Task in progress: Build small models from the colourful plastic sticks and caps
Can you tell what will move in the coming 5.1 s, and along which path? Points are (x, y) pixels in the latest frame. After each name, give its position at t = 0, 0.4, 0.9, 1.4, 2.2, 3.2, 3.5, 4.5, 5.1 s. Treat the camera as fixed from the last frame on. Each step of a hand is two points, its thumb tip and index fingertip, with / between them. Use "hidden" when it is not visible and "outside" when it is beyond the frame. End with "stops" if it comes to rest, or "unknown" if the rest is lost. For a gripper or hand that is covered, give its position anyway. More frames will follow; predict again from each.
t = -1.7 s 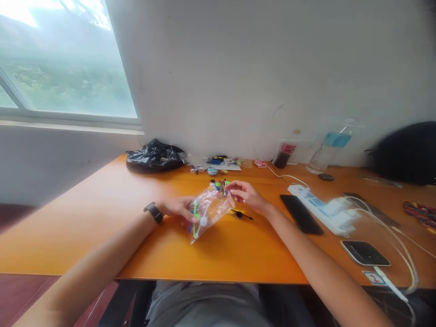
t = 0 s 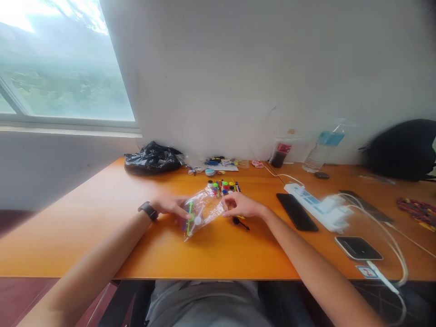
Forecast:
clear plastic zip bag: (204, 211) (203, 211) (205, 211) (206, 209) (211, 211) (214, 209) (214, 205) (210, 216) (212, 216)
black stick-and-cap model: (236, 221) (238, 218) (232, 183) (219, 191) (209, 207) (211, 212) (210, 213) (207, 217) (209, 218)
yellow stick-and-cap model: (231, 218) (231, 209) (239, 178) (229, 192) (219, 207) (220, 210) (216, 204) (214, 216) (217, 216)
left hand: (192, 221)/(198, 220) (192, 221)/(198, 221) (194, 219)/(200, 218) (195, 218)/(202, 216) (209, 221)/(214, 216) (216, 209)/(219, 204) (215, 207)/(218, 203) (207, 192)/(207, 186) (208, 193)/(207, 189)
right hand: (222, 217)/(229, 213) (227, 206)/(227, 202) (240, 173)/(246, 173) (227, 186)/(233, 186) (222, 193)/(221, 196) (222, 194)/(223, 195) (219, 197)/(220, 200) (220, 192)/(220, 190) (221, 191)/(222, 186)

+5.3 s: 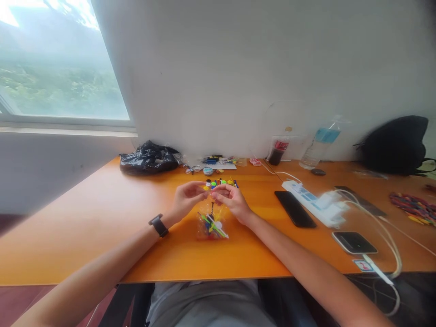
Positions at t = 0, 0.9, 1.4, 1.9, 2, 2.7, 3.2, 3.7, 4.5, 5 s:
black stick-and-cap model: (211, 220) (208, 216) (207, 224) (208, 222) (208, 221) (208, 216) (208, 216) (208, 210) hidden hidden
yellow stick-and-cap model: (218, 218) (217, 212) (216, 218) (217, 219) (217, 218) (217, 214) (218, 209) (216, 208) hidden hidden
left hand: (209, 194)/(207, 185) (205, 192)/(205, 192) (210, 197)/(206, 194) (211, 199)/(210, 200) (211, 198)/(209, 199) (208, 196)/(208, 192) (208, 196)/(206, 197) (208, 197)/(207, 192) (210, 192)/(206, 198) (209, 193)/(205, 199)
right hand: (214, 193)/(214, 191) (221, 190)/(217, 189) (217, 189)/(216, 193) (212, 197)/(212, 200) (214, 197)/(212, 197) (218, 193)/(213, 191) (217, 195)/(213, 194) (215, 195)/(213, 194) (215, 194)/(211, 198) (215, 196)/(211, 198)

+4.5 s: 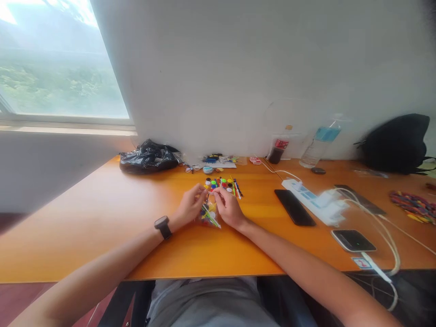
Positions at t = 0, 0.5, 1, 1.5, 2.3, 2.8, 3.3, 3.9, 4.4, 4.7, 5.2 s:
clear plastic zip bag: (211, 211) (210, 210) (210, 212) (209, 213) (210, 207) (219, 200) (246, 166) stops
left hand: (210, 191)/(206, 197) (209, 192)/(205, 198) (210, 192)/(206, 197) (212, 194)/(211, 197) (206, 190)/(202, 195) (200, 184)/(201, 194) (201, 185)/(203, 195) (208, 199)/(206, 183) (218, 195)/(219, 180) (215, 194)/(216, 184) (211, 195)/(213, 194)
right hand: (215, 193)/(211, 197) (215, 194)/(210, 197) (213, 193)/(212, 197) (212, 194)/(212, 197) (217, 191)/(217, 193) (226, 184)/(225, 185) (247, 172)/(246, 176) (241, 176)/(240, 182) (245, 175)/(240, 179) (243, 176)/(239, 181) (232, 184)/(228, 182)

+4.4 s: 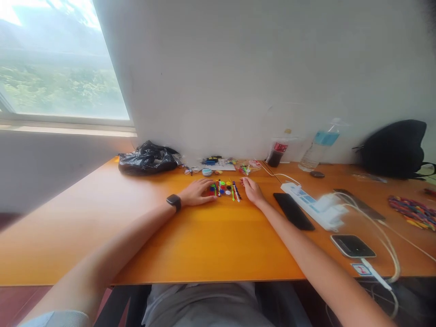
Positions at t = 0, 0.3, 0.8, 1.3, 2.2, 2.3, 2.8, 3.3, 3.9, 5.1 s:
yellow plastic stick: hidden (216, 189) (216, 189) (214, 191) (211, 195) (210, 195) (208, 194) (207, 195) (206, 196) (209, 205)
green plastic stick: (215, 189) (215, 189) (215, 189) (214, 186) (211, 200) (210, 203) hidden hidden (204, 195) (205, 204)
black plastic stick: (219, 186) (219, 186) (219, 186) hidden hidden hidden (208, 186) (207, 187) hidden (204, 199)
white plastic stick: (219, 189) (219, 189) (219, 189) hidden hidden hidden (210, 190) (209, 192) (213, 195) (213, 195)
blue plastic cap: (211, 190) (211, 191) (209, 194) (206, 198) (205, 196) (203, 195) hidden hidden hidden hidden
left hand: (216, 197)/(218, 182) (213, 196)/(215, 186) (210, 197)/(212, 196) (209, 201)/(208, 199) (207, 199)/(211, 198) (207, 199)/(209, 198) (204, 195)/(204, 197) (203, 196)/(212, 192) (204, 198)/(212, 194) (198, 193)/(202, 194)
right hand: (243, 178)/(239, 182) (242, 179)/(238, 183) (230, 187)/(227, 184) (214, 201)/(212, 193) (213, 211)/(209, 201) (213, 210)/(210, 200) (212, 212)/(208, 208) (210, 215)/(204, 206) (212, 214)/(205, 210) (215, 207)/(207, 205)

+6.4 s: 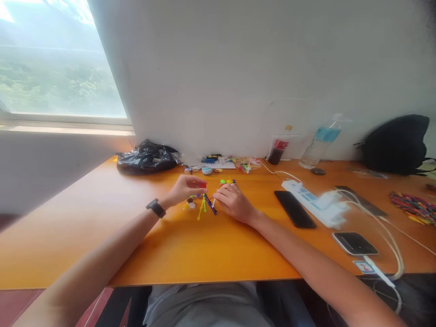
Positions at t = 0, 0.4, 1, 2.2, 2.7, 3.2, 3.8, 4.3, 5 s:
red plastic cap: (202, 184) (215, 202) (212, 211) (208, 216) (213, 212) (212, 206) (188, 174) (180, 168) (175, 173)
red plastic stick: (215, 199) (228, 188) (220, 207) (219, 215) (211, 215) (211, 205) (190, 176) (179, 169) (176, 172)
left hand: (208, 191)/(206, 185) (219, 210)/(217, 205) (218, 219)/(219, 211) (210, 219)/(216, 217) (214, 211)/(216, 209) (212, 207)/(211, 204) (187, 176)/(187, 173) (178, 171)/(178, 169) (169, 166)/(174, 170)
right hand: (219, 199)/(212, 200) (229, 187)/(228, 196) (226, 205)/(226, 212) (219, 219)/(219, 222) (224, 207)/(218, 205) (232, 201)/(240, 223) (233, 198)/(235, 224) (230, 199)/(232, 226) (229, 200)/(230, 228)

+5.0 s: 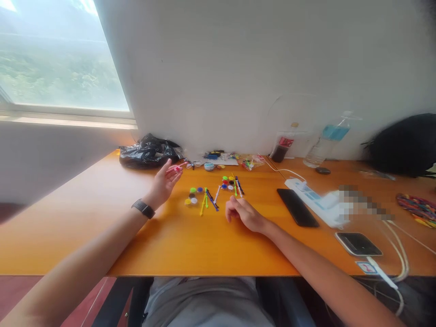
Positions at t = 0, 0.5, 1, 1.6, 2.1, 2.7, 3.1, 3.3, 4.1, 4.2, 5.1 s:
red plastic cap: (177, 168) hidden hidden hidden (185, 199) stops
red plastic stick: (178, 167) (185, 182) hidden hidden hidden hidden hidden hidden hidden hidden (183, 196)
yellow plastic stick: (203, 206) (203, 206) (203, 206) (205, 202) (209, 200) (214, 198) stops
green plastic stick: (207, 201) (207, 201) (207, 201) (206, 196) (210, 197) (214, 195) stops
white plastic cap: (194, 201) (194, 201) (194, 201) (202, 213) (201, 213) (207, 204) (209, 201) (209, 200) (212, 202) stops
yellow plastic cap: (187, 202) (187, 202) (187, 202) (195, 214) (195, 213) (200, 203) (202, 202) (202, 202) hidden hidden (216, 215)
black plastic cap: (191, 196) (191, 196) (191, 196) (200, 206) (203, 203) (206, 198) (207, 195) (207, 195) hidden hidden (207, 197)
left hand: (171, 161)/(177, 166) (188, 182)/(183, 183) (188, 188)/(185, 189) (202, 197)/(203, 191) (202, 205)/(205, 188) (207, 207)/(205, 196) (210, 205)/(208, 203) (210, 205)/(206, 202) (211, 202)/(210, 204) (214, 204)/(209, 207) (224, 223)/(222, 222)
right hand: (232, 197)/(231, 224) (228, 200)/(229, 225) (213, 222)/(208, 207) (212, 226)/(203, 209) (215, 221)/(211, 216) (221, 211)/(218, 212) (221, 211)/(218, 212) (222, 211)/(219, 210) (224, 207)/(223, 207) (224, 207)/(224, 209) (228, 198)/(228, 203)

